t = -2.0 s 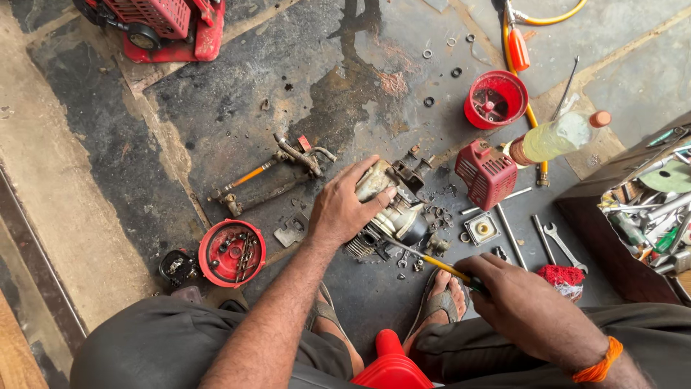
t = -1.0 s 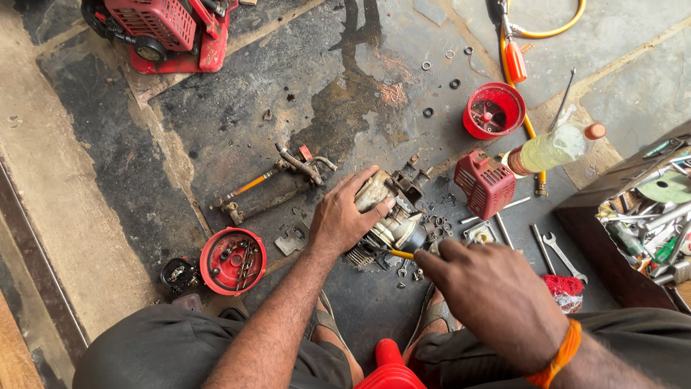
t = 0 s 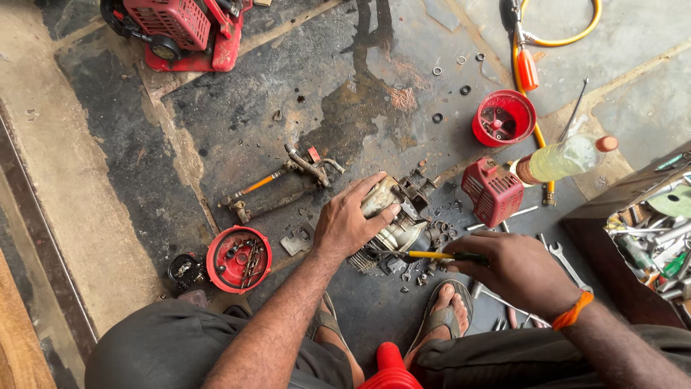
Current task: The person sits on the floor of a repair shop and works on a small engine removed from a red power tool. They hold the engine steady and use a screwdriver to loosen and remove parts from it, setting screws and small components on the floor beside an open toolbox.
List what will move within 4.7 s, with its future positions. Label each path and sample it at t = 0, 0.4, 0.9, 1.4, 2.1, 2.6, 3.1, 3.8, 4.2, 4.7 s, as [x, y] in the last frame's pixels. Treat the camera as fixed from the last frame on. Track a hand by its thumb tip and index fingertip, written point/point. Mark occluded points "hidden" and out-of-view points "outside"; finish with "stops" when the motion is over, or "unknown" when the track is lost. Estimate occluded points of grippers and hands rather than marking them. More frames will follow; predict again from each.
small metal engine block: [391, 224] [392, 223] [391, 223] [395, 221] [392, 223] [396, 224] [394, 226] [384, 223] [390, 224] [387, 253]
screwdriver with yellow shaft and dark green handle: [434, 255] [431, 273] [429, 287] [426, 288] [426, 281] [422, 283] [403, 323] [488, 266] [438, 233] [449, 228]
left hand: [395, 207]/[380, 172] [397, 207]/[381, 172] [398, 207]/[382, 173] [402, 204]/[383, 171] [404, 205]/[386, 170] [407, 206]/[386, 170] [407, 207]/[386, 171] [405, 200]/[376, 172] [404, 197]/[368, 173] [398, 254]/[332, 214]
right hand: [444, 269]/[437, 252] [447, 297]/[440, 272] [436, 306]/[444, 288] [433, 300]/[433, 292] [438, 291]/[445, 297] [428, 289]/[433, 312] [410, 333]/[422, 332] [468, 263]/[452, 267] [440, 234]/[424, 234] [438, 237]/[427, 229]

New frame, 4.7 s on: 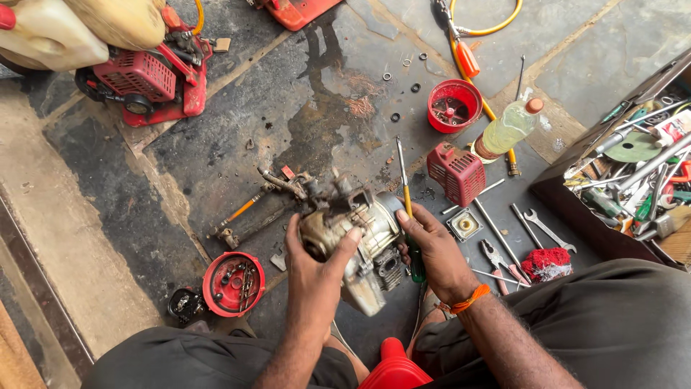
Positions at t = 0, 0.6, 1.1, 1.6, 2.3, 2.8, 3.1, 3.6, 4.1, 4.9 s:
small metal engine block: [354, 240] [347, 239] [352, 235] [348, 227] [346, 231] [350, 235] [353, 237] [355, 237] [351, 234] [351, 227]
screwdriver with yellow shaft and dark green handle: [408, 207] [319, 190] [321, 192] [442, 198] [403, 212] [431, 245] [420, 274] [408, 265] [401, 258] [395, 249]
left hand: [356, 235]/[299, 215] [324, 256]/[331, 256] [323, 235]/[320, 227] [355, 193]/[322, 186] [338, 192]/[325, 194] [336, 196]/[320, 198] [339, 197]/[322, 200] [346, 199]/[326, 200] [339, 193]/[321, 195] [344, 184]/[327, 184]
right hand: [399, 216]/[391, 214] [316, 211]/[327, 196] [326, 201]/[318, 188] [421, 196]/[413, 204] [393, 214]/[389, 225] [435, 262]/[426, 246] [417, 289]/[415, 275] [414, 280]/[414, 272] [411, 266]/[394, 278] [400, 260]/[387, 268]

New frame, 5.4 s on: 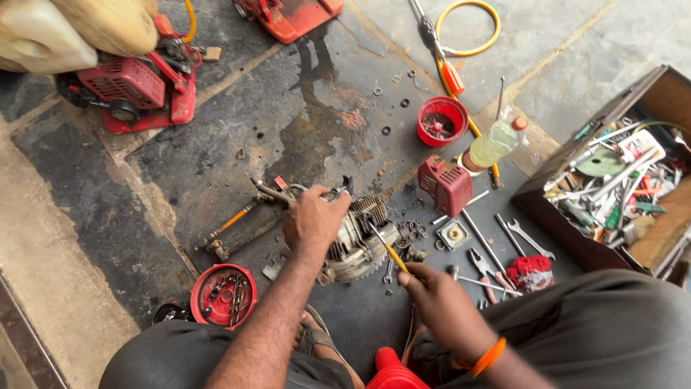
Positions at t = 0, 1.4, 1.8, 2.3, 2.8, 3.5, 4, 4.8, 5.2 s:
screwdriver with yellow shaft and dark green handle: [402, 265] [401, 267] [395, 274] [397, 265] [403, 265] [406, 274] [380, 272] [404, 275] [428, 282]
right hand: [402, 277]/[403, 270] [401, 282]/[405, 267] [400, 282]/[399, 282] [408, 273]/[394, 284] [403, 280]/[404, 273] [417, 282]/[399, 292] [379, 280]/[368, 295] [403, 294]/[415, 290] [424, 300]/[429, 288]

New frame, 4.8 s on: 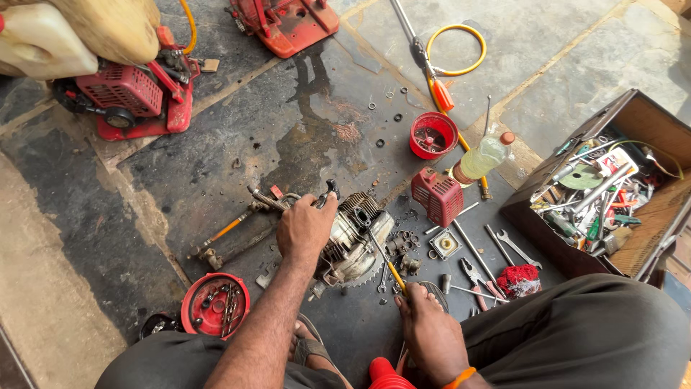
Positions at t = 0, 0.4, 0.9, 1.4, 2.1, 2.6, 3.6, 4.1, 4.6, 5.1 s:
screwdriver with yellow shaft and dark green handle: [399, 282] [424, 288] [419, 282] [397, 273] [396, 267] [399, 261] [393, 254] [403, 262] [429, 281] [420, 292]
left hand: [333, 196]/[314, 200] [348, 199]/[329, 194] [343, 198]/[326, 196] [342, 200]/[326, 202] [338, 196]/[320, 195] [338, 196]/[321, 196] [339, 189]/[322, 188] [353, 192]/[337, 191] [343, 199]/[326, 196] [346, 204]/[331, 202]
right hand: [399, 301]/[410, 297] [421, 306]/[425, 295] [417, 299]/[416, 263] [401, 285]/[390, 272] [397, 288]/[402, 265] [404, 275]/[404, 267] [394, 266]/[396, 256] [406, 278]/[410, 264] [426, 295]/[416, 288] [421, 310]/[418, 287]

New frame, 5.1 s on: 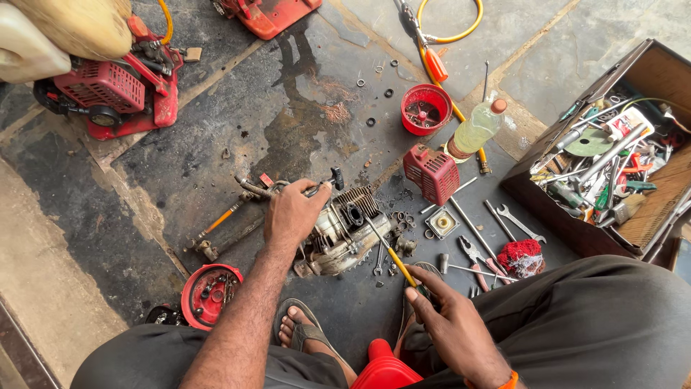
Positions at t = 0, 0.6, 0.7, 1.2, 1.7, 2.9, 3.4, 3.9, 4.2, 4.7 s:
screwdriver with yellow shaft and dark green handle: [407, 274] [405, 265] [401, 260] [390, 259] [405, 252] [394, 251] [391, 254] [388, 247] [387, 250] [379, 236]
left hand: [328, 188]/[316, 188] [328, 189]/[311, 188] [333, 191]/[316, 191] [332, 188]/[314, 188] [321, 180]/[307, 180] [333, 184]/[311, 186] [325, 182]/[312, 187] stops
right hand: [407, 293]/[406, 269] [404, 278]/[407, 256] [407, 279]/[410, 260] [402, 273]/[387, 279] [407, 280]/[416, 258] [408, 283]/[401, 247] [383, 262]/[384, 236] [386, 258]/[389, 236] [387, 263]/[390, 241] [382, 261]/[383, 234]

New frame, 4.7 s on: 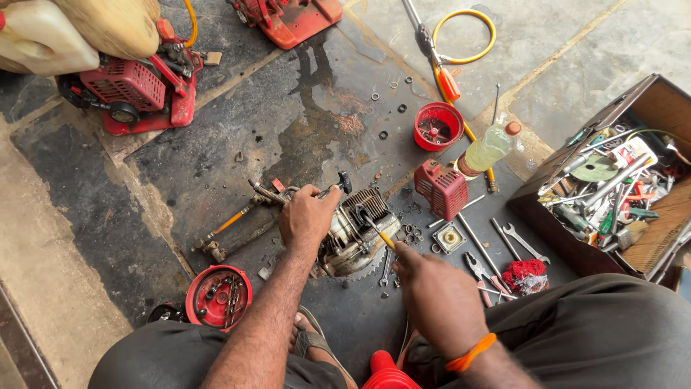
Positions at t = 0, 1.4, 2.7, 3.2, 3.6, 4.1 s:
screwdriver with yellow shaft and dark green handle: [394, 246] [401, 261] [394, 247] [393, 248] [399, 243] [401, 254]
right hand: [396, 271]/[397, 244] [403, 276]/[405, 267] [395, 258]/[398, 255] [393, 257]/[395, 257] [406, 254]/[416, 262] [403, 265]/[408, 256]

